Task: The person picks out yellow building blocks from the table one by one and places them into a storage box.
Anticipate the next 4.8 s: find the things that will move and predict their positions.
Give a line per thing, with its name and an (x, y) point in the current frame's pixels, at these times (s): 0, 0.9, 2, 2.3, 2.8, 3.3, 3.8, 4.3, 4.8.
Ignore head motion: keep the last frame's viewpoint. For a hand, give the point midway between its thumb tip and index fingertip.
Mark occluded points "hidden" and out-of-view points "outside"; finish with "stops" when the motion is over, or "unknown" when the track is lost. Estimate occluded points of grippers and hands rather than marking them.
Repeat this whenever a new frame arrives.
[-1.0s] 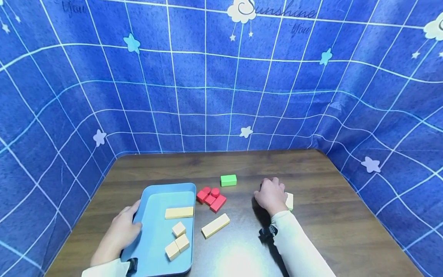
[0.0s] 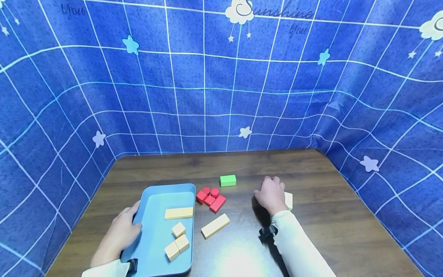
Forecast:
yellow cylinder block: hidden (259, 186) (252, 185) (246, 187) (235, 189) (230, 191) (225, 193) (220, 195) (216, 198)
right hand: (255, 189) (255, 188) (247, 184) (240, 185) (229, 188) (225, 189) (219, 191) (215, 193) (210, 196)

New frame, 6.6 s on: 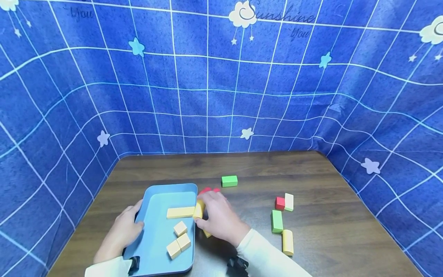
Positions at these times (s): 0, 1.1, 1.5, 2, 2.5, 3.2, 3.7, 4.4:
yellow cylinder block: (199, 210) (191, 223) (190, 224) (190, 227) (190, 229) (189, 231) stops
right hand: (192, 209) (184, 223) (183, 225) (184, 227) (183, 229) (183, 232) stops

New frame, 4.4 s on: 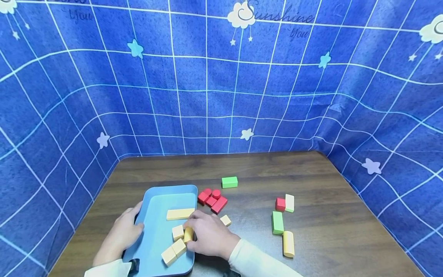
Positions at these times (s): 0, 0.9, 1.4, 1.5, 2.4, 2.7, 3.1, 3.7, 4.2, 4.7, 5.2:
long flat yellow block: (226, 221) (226, 221) (226, 221) (226, 221) (226, 221) (226, 221) (226, 221) (226, 221) (226, 221) (212, 232) (213, 233)
right hand: (181, 236) (180, 236) (180, 235) (180, 235) (187, 231) (190, 231) (196, 231) (201, 233) (202, 234) (206, 233) (208, 234)

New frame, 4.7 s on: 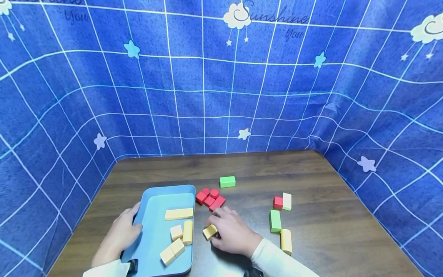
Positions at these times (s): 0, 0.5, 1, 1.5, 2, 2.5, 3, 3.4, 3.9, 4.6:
long flat yellow block: (210, 232) (211, 232) (212, 231) (209, 226) (207, 222) (205, 228) (199, 235) (194, 241) (187, 249) (178, 258)
right hand: (204, 233) (206, 234) (205, 233) (203, 225) (200, 223) (193, 230) (187, 237) (181, 246) (175, 255) (169, 264)

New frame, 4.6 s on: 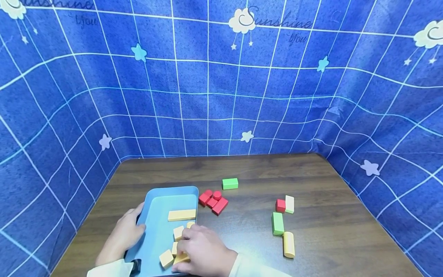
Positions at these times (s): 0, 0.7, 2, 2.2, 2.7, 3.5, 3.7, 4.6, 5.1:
long flat yellow block: (182, 258) (181, 260) (174, 262) (173, 262) (169, 259) stops
yellow cube block: (166, 259) (166, 259) (161, 257) (160, 257) (156, 257) stops

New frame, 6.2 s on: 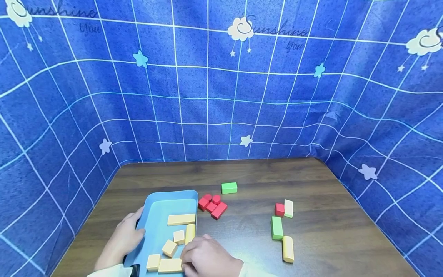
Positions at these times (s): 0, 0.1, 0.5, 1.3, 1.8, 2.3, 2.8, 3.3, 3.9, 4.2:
yellow cylinder block: (288, 249) (288, 249) (288, 249) (288, 249) (288, 249) (288, 249) (288, 249) (287, 245) (281, 234) (263, 237)
right hand: (181, 268) (181, 268) (191, 263) (220, 251) (245, 243) (267, 237) (275, 240) (277, 241) (272, 231) (251, 235)

